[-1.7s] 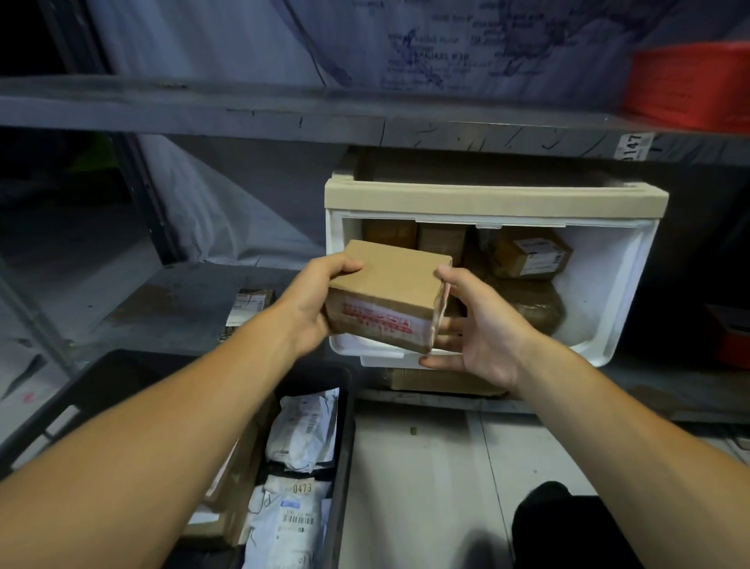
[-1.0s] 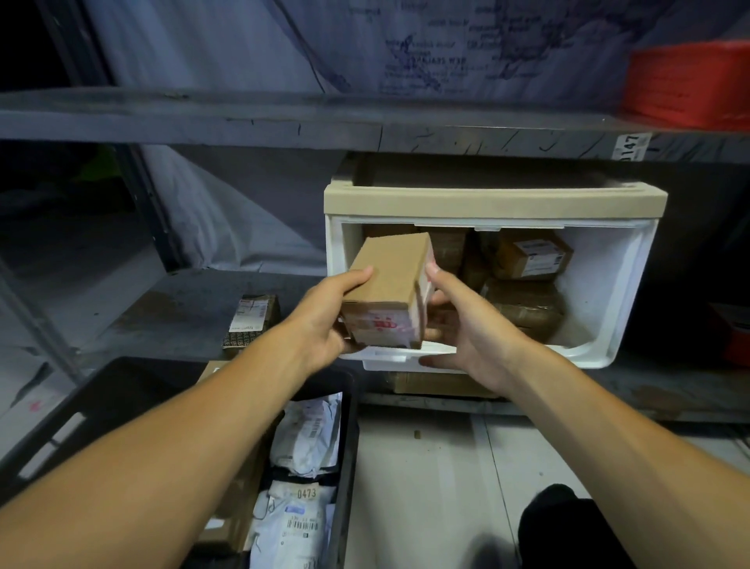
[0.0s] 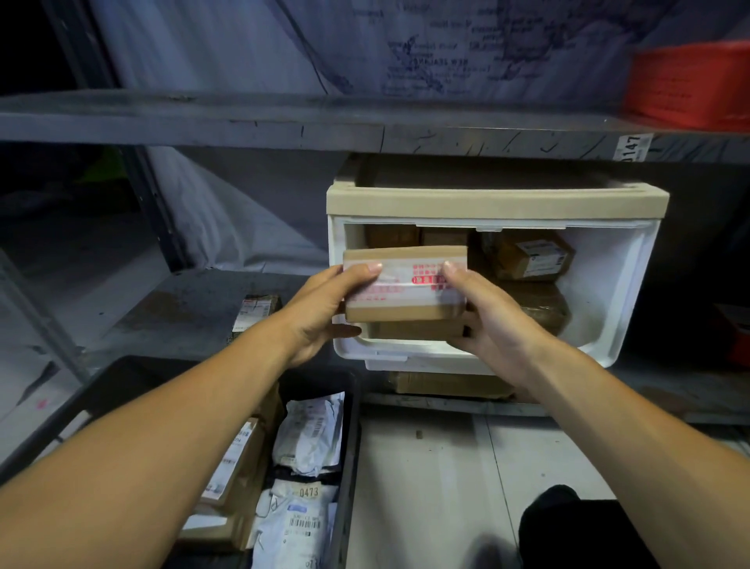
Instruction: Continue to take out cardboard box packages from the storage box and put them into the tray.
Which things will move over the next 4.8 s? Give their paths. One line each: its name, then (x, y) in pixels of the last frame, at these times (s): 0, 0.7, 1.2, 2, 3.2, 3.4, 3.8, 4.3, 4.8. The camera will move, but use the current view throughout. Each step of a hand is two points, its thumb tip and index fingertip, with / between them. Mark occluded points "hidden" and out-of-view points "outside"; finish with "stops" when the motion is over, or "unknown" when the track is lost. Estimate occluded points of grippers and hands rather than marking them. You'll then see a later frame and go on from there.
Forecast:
cardboard box with red-printed tape and white label: (405, 285) (408, 306) (405, 307) (403, 297) (234, 415) (221, 437) (225, 444) (223, 439) (230, 464)
left hand: (389, 271)/(381, 273) (383, 304)/(370, 274) (383, 276)/(390, 294) (392, 288)/(398, 295) (207, 399)/(216, 405) (197, 414)/(205, 422) (202, 420)/(208, 426) (210, 404)/(207, 410) (245, 407)/(224, 336)
right hand: (441, 272)/(426, 278) (462, 265)/(424, 310) (437, 289)/(428, 294) (417, 288)/(420, 284) (246, 400)/(243, 407) (235, 416)/(234, 421) (234, 425)/(236, 426) (245, 409)/(255, 411) (265, 395)/(277, 329)

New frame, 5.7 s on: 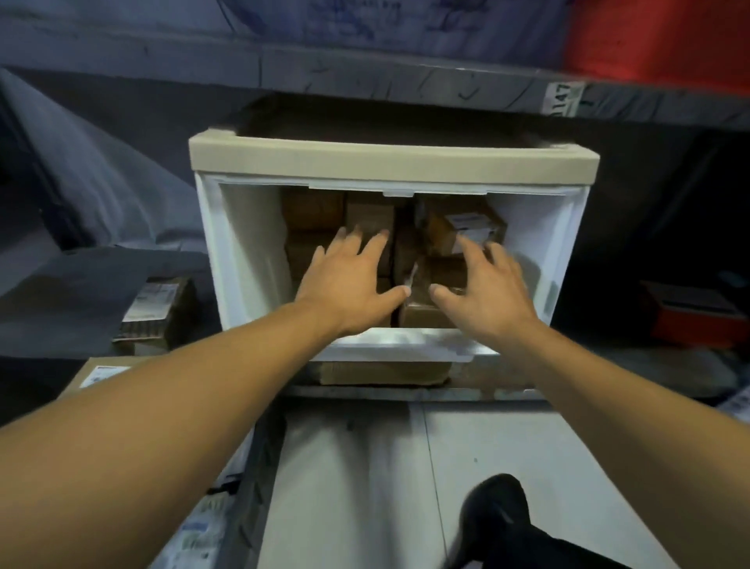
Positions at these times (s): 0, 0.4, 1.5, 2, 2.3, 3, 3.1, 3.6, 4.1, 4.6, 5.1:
small cardboard box with orange tape: (464, 228) (462, 224) (346, 249) (309, 258) (321, 261) (297, 264) (307, 270) (310, 268) (297, 274) (312, 281) (288, 291)
left hand: (408, 282)/(386, 224) (466, 245)/(448, 211) (326, 281)/(307, 207) (271, 239)/(283, 248) (282, 249)/(287, 252) (256, 229)/(282, 268) (260, 231)/(287, 264) (277, 251)/(289, 266) (260, 235)/(282, 267) (293, 285)/(285, 238) (257, 270)/(250, 272)
right hand: (431, 284)/(459, 233) (460, 236)/(469, 220) (379, 242)/(377, 236) (338, 261)/(345, 239) (353, 247)/(358, 238) (339, 243)/(340, 238) (348, 235)/(336, 249) (343, 243)/(332, 260) (324, 277)/(341, 241) (347, 240)/(338, 270) (335, 282)/(325, 282)

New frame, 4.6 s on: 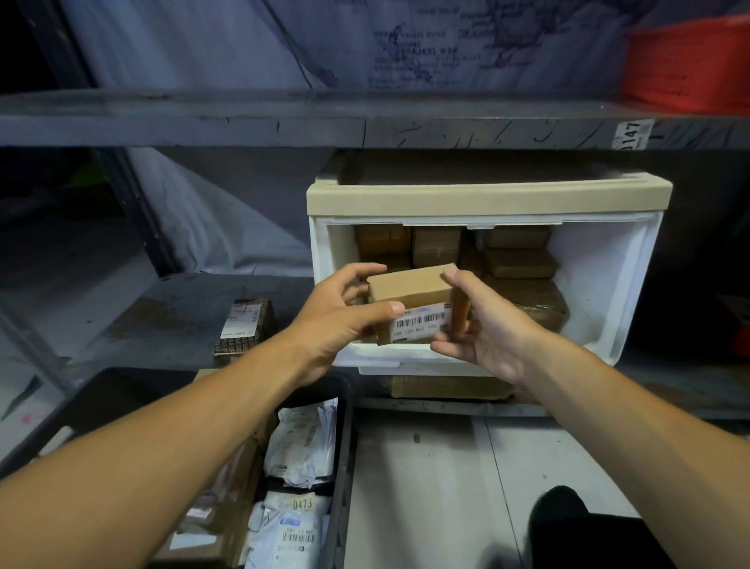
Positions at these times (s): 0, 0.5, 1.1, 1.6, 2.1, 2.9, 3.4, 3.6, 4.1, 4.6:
small cardboard box with orange tape: (416, 305) (394, 314) (261, 384) (165, 525) (168, 565) (177, 563) (177, 563) outside (237, 560) (188, 548)
left hand: (400, 308)/(389, 269) (366, 296)/(355, 298) (234, 366)/(236, 372) (145, 501)/(143, 505) (149, 554)/(146, 552) (166, 550)/(160, 548) (167, 546)/(163, 547) (173, 553)/(163, 566) (209, 539)/(212, 545) (153, 534)/(167, 530)
right hand: (443, 269)/(430, 294) (431, 305)/(420, 305) (311, 371)/(305, 373) (222, 498)/(211, 503) (215, 554)/(204, 551) (205, 555)/(219, 543) (208, 551)/(216, 550) (227, 557)/(224, 558) (265, 543)/(265, 545) (217, 530)/(223, 531)

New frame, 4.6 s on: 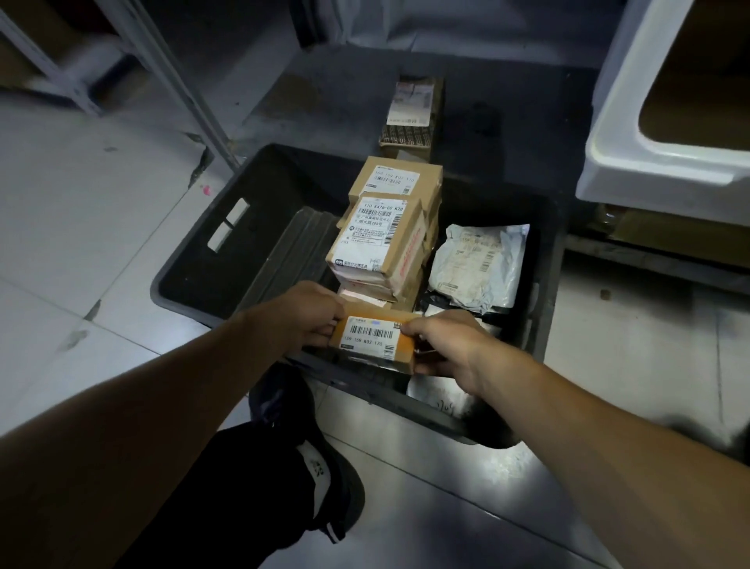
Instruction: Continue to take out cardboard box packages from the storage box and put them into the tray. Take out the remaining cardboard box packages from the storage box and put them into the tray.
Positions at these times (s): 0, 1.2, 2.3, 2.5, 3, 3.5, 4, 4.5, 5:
small cardboard box with orange tape: (375, 337) (446, 375) (450, 393) stops
left hand: (340, 314)/(350, 314) (417, 372)/(412, 368) (407, 367)/(414, 358) (415, 360)/(418, 350) (469, 360)/(489, 274) outside outside outside outside
right hand: (401, 329)/(405, 331) (453, 347)/(457, 339) (481, 369)/(469, 365) (469, 367)/(470, 359) (549, 361)/(529, 259) outside outside outside outside

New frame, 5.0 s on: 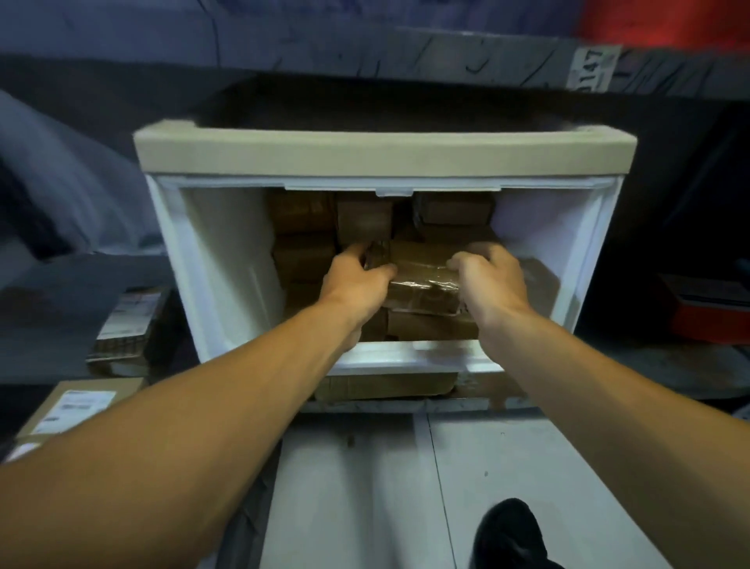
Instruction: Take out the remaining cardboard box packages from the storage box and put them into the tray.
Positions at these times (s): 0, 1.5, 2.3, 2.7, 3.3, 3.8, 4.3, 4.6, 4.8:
flat brown box wrapped in glossy tape: (422, 277) (256, 287) (291, 285) (261, 297) (264, 286) (254, 326) (264, 298) (250, 312) (251, 332)
left hand: (396, 260)/(387, 238) (217, 266)/(240, 249) (227, 287)/(229, 279) (194, 258)/(197, 267) (236, 298)/(249, 260) (188, 300)/(213, 298) (188, 292)/(212, 262) (198, 276)/(215, 315) (185, 266)/(229, 335)
right hand: (454, 257)/(463, 241) (277, 278)/(287, 282) (307, 287)/(332, 255) (280, 284)/(291, 278) (261, 304)/(268, 316) (299, 287)/(300, 279) (322, 267)/(305, 298) (278, 261)/(289, 271) (270, 294)/(283, 271)

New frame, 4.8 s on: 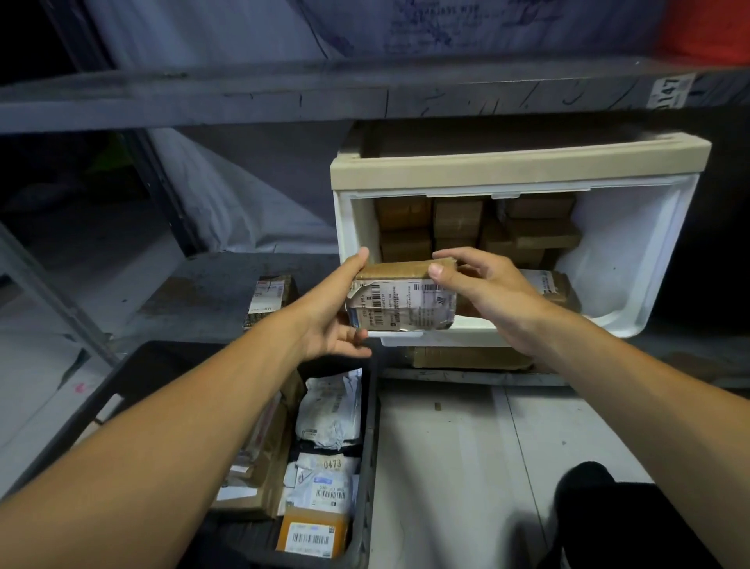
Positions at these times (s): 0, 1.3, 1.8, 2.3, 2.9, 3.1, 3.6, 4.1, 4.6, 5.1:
flat brown box wrapped in glossy tape: (402, 296) (397, 302) (369, 306) (290, 342) (256, 346) (255, 344) (245, 332) (248, 348) (260, 343) (260, 343)
left hand: (371, 249)/(388, 297) (393, 273)/(379, 279) (339, 305)/(349, 285) (265, 330)/(272, 322) (237, 335)/(238, 332) (231, 326)/(232, 329) (216, 333)/(216, 338) (221, 347)/(223, 357) (226, 347)/(201, 305) (286, 332)/(261, 269)
right hand: (429, 266)/(428, 253) (413, 303)/(407, 304) (394, 292)/(386, 297) (313, 326)/(308, 332) (269, 332)/(264, 338) (260, 326)/(260, 334) (268, 321)/(276, 326) (272, 344)/(276, 346) (259, 335)/(277, 297) (316, 329)/(317, 263)

